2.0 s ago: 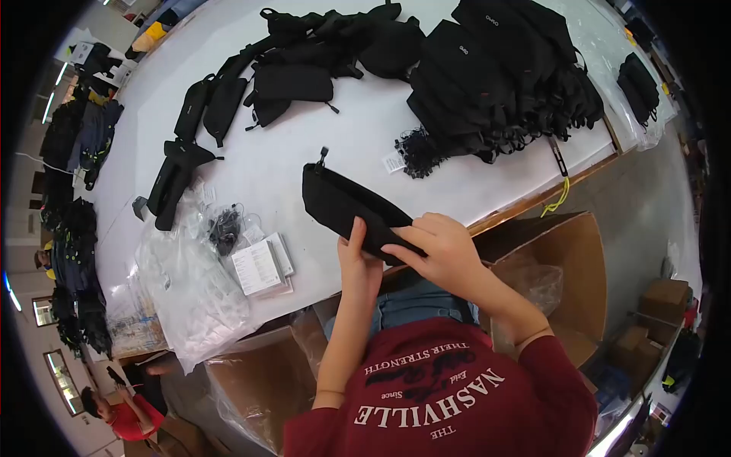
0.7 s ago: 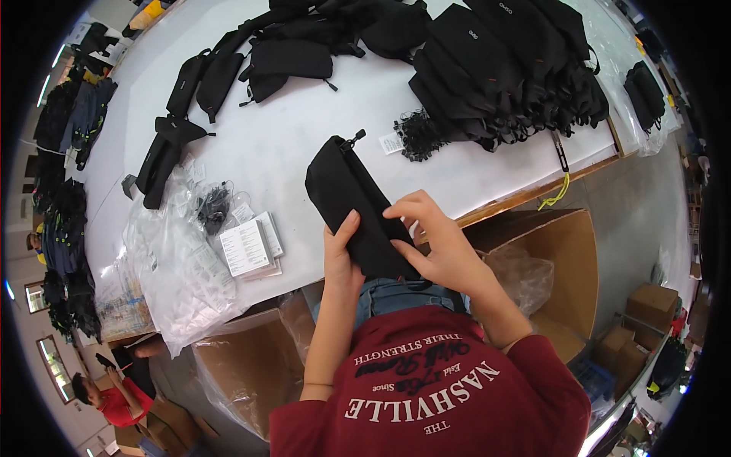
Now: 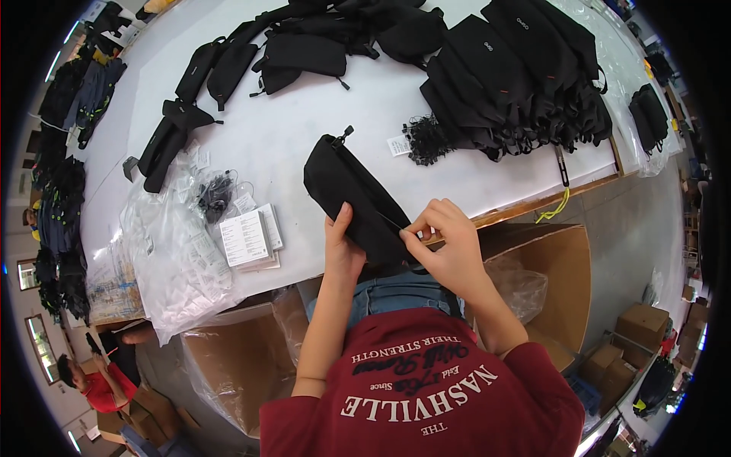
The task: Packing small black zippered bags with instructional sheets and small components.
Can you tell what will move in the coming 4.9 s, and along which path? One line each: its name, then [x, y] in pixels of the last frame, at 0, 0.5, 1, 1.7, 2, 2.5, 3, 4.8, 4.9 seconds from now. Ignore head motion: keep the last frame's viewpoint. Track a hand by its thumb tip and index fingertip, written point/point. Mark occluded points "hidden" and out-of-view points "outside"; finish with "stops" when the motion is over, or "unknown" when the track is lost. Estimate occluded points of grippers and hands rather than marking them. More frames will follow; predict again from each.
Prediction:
black zippered pouch: [355, 201] [355, 201] [394, 223] [347, 202] [342, 204] [362, 205] [387, 232] [597, 102] [598, 99]
left hand: [345, 203]/[350, 191] [352, 208]/[361, 196] [389, 232]/[391, 215] [335, 196]/[349, 192] [327, 197]/[341, 193] [323, 209]/[347, 195] [340, 230]/[345, 207] [233, 224]/[202, 228] [233, 228]/[203, 231]
right hand: [410, 234]/[421, 236] [391, 238]/[393, 235] [422, 174]/[421, 151] [389, 260]/[390, 251] [387, 275]/[387, 265] [404, 246]/[384, 219] [437, 213]/[427, 192] [594, 116]/[593, 96] [598, 115]/[598, 97]

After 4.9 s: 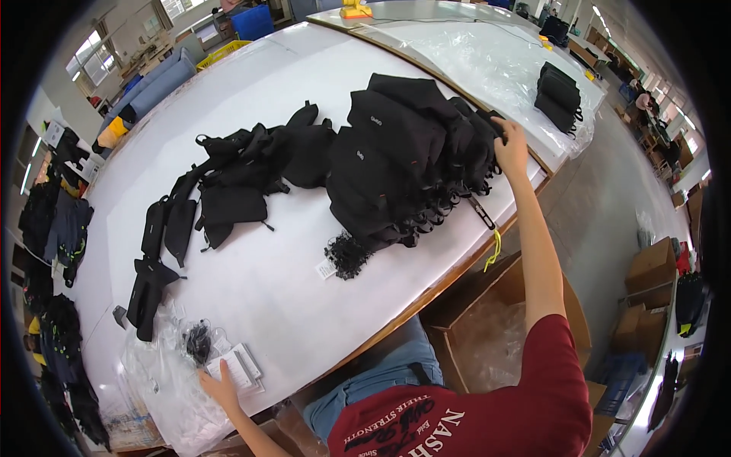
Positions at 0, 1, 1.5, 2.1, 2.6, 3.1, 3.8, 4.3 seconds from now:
printed hang tag booklet: [228, 371] [226, 376] [261, 383] [289, 377] [308, 372] [314, 370] [320, 377] [327, 382]
black tag string: hidden hidden [334, 284] [354, 301] [347, 306] [335, 339] [341, 357] [337, 357]
left hand: [221, 361]/[197, 367] [216, 376]/[209, 377] [250, 372]/[245, 367] [305, 375]/[290, 359] [328, 368]/[317, 355] [329, 361]/[325, 352] [332, 372]/[329, 361] [332, 363]/[334, 363]
right hand: [500, 140]/[493, 123] [345, 240]/[356, 242] [326, 270]/[343, 274] [389, 300]/[382, 297] [373, 325]/[373, 319] [341, 359]/[345, 357] stops

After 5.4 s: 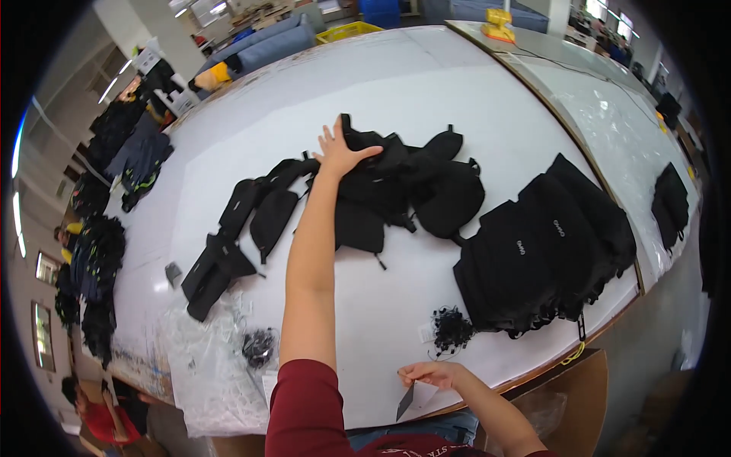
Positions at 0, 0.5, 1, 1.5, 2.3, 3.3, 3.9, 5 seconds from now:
black zippered pouch: [383, 154] [381, 174] [367, 273] [396, 372] [397, 376] [393, 391] stops
black zippered pouch: [359, 137] [361, 152] [365, 204] stops
printed hang tag booklet: [405, 401] [423, 395] [421, 392] [429, 443] hidden hidden hidden hidden
black tag string: [409, 374] [404, 375] [406, 364] [443, 420] [408, 426] [409, 439] stops
left hand: [377, 152]/[335, 120] [374, 188]/[355, 172] [348, 292]/[354, 277] [382, 409]/[389, 399] [401, 430]/[396, 423] [398, 443]/[400, 439] [402, 443]/[400, 443] [403, 447]/[398, 447]
right hand: [406, 376]/[407, 380] [402, 377]/[405, 379] [404, 364]/[407, 369] [442, 425]/[445, 425] [412, 430]/[413, 427] [422, 435]/[422, 430] [416, 441]/[416, 432] [413, 446]/[412, 436]

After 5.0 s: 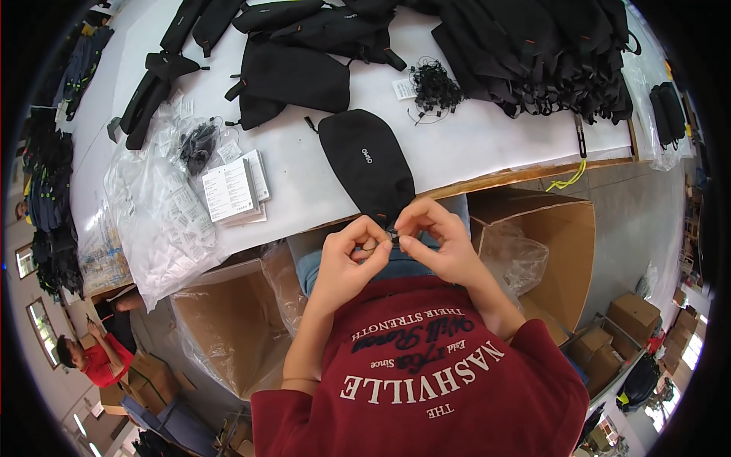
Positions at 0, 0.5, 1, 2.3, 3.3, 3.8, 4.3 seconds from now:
black zippered pouch: [365, 163] [364, 164] [371, 158] [383, 176] [364, 173] [372, 168] [376, 163]
printed hang tag booklet: hidden hidden hidden [450, 224] [450, 224] [446, 214] [484, 220]
black tag string: [394, 236] [387, 241] hidden hidden hidden [445, 180] [464, 187]
left hand: [387, 246]/[381, 247] [383, 252]/[376, 252] [390, 242]/[389, 234] [376, 195]/[382, 187] [383, 207]/[394, 181] [393, 209]/[409, 160] [385, 196]/[404, 157]
right hand: [403, 241]/[400, 224] [397, 245]/[389, 230] [388, 191]/[382, 155] [422, 187]/[405, 165] [404, 160]/[391, 148] [427, 186]/[438, 143] [474, 215]/[482, 211]

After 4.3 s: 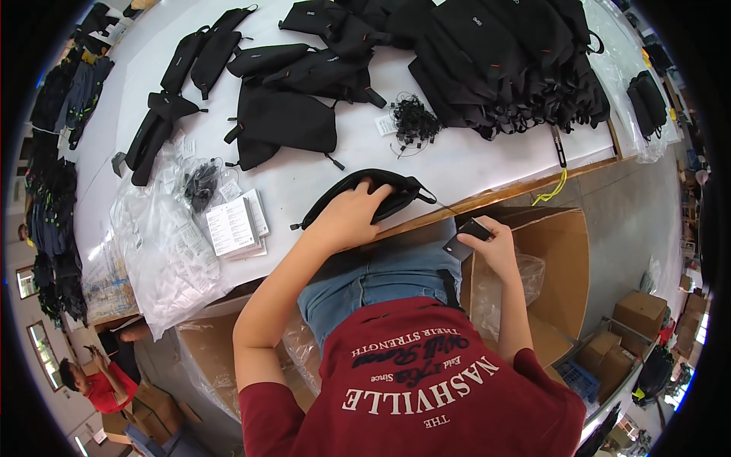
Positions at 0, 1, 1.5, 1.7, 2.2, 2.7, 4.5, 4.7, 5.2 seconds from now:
black zippered pouch: [363, 197] [361, 208] [363, 207] [363, 205] [363, 200] [355, 201] [346, 190] [327, 202] [352, 210]
printed hang tag booklet: [467, 240] [473, 178] [485, 177] [448, 177] [455, 161] hidden hidden hidden hidden
black tag string: [449, 211] [452, 200] [455, 197] [432, 202] [452, 185] hidden hidden hidden hidden
left hand: [374, 227]/[389, 189] [353, 236]/[347, 223] [357, 235]/[348, 218] [358, 234]/[349, 216] [355, 233]/[352, 214] [363, 214]/[361, 202] [323, 219]/[287, 198] [319, 216]/[326, 196] [353, 220]/[351, 195]
right hand: [461, 236]/[468, 232] [480, 169]/[464, 171] [482, 167]/[465, 166] [458, 167]/[438, 167] [449, 162]/[448, 161] [382, 209]/[386, 196] [395, 220]/[401, 207] [369, 236]/[383, 223] [413, 207]/[396, 201]

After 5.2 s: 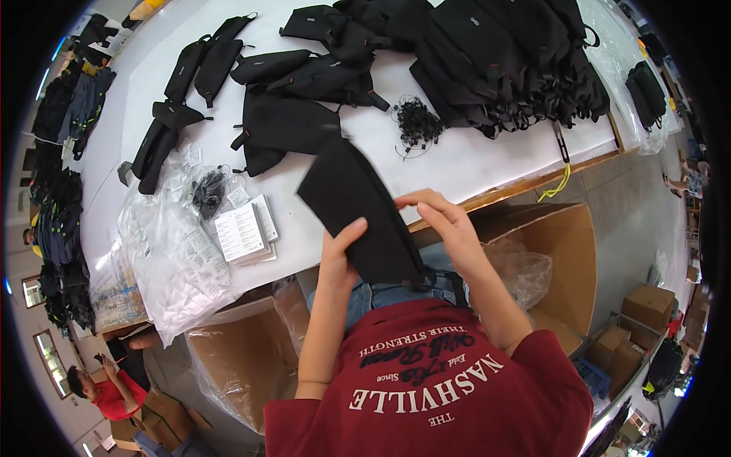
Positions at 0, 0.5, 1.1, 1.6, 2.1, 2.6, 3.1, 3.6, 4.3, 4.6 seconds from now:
black zippered pouch: [361, 213] [396, 234] [347, 219] [349, 209] [377, 234] [386, 236] [669, 95] [576, 61] hidden hidden
printed hang tag booklet: [239, 232] [239, 232] [239, 232] [239, 232] [239, 232] [239, 232] [239, 232] [234, 238] [237, 235] [254, 238]
left hand: [362, 222]/[359, 198] [397, 238]/[399, 218] [328, 207]/[351, 210] [335, 205]/[347, 197] [324, 257]/[292, 203] [321, 231]/[314, 207] [222, 242]/[218, 235] [208, 245]/[195, 239] [227, 238]/[213, 242] [246, 234]/[240, 238]
right hand: [420, 207]/[404, 202] [432, 189]/[441, 176] [388, 285]/[393, 273] [391, 264]/[385, 220] [420, 239]/[404, 201] [437, 236]/[419, 210] [674, 130]/[675, 128] [580, 72]/[585, 63] [400, 158]/[405, 149] [398, 161]/[404, 158]

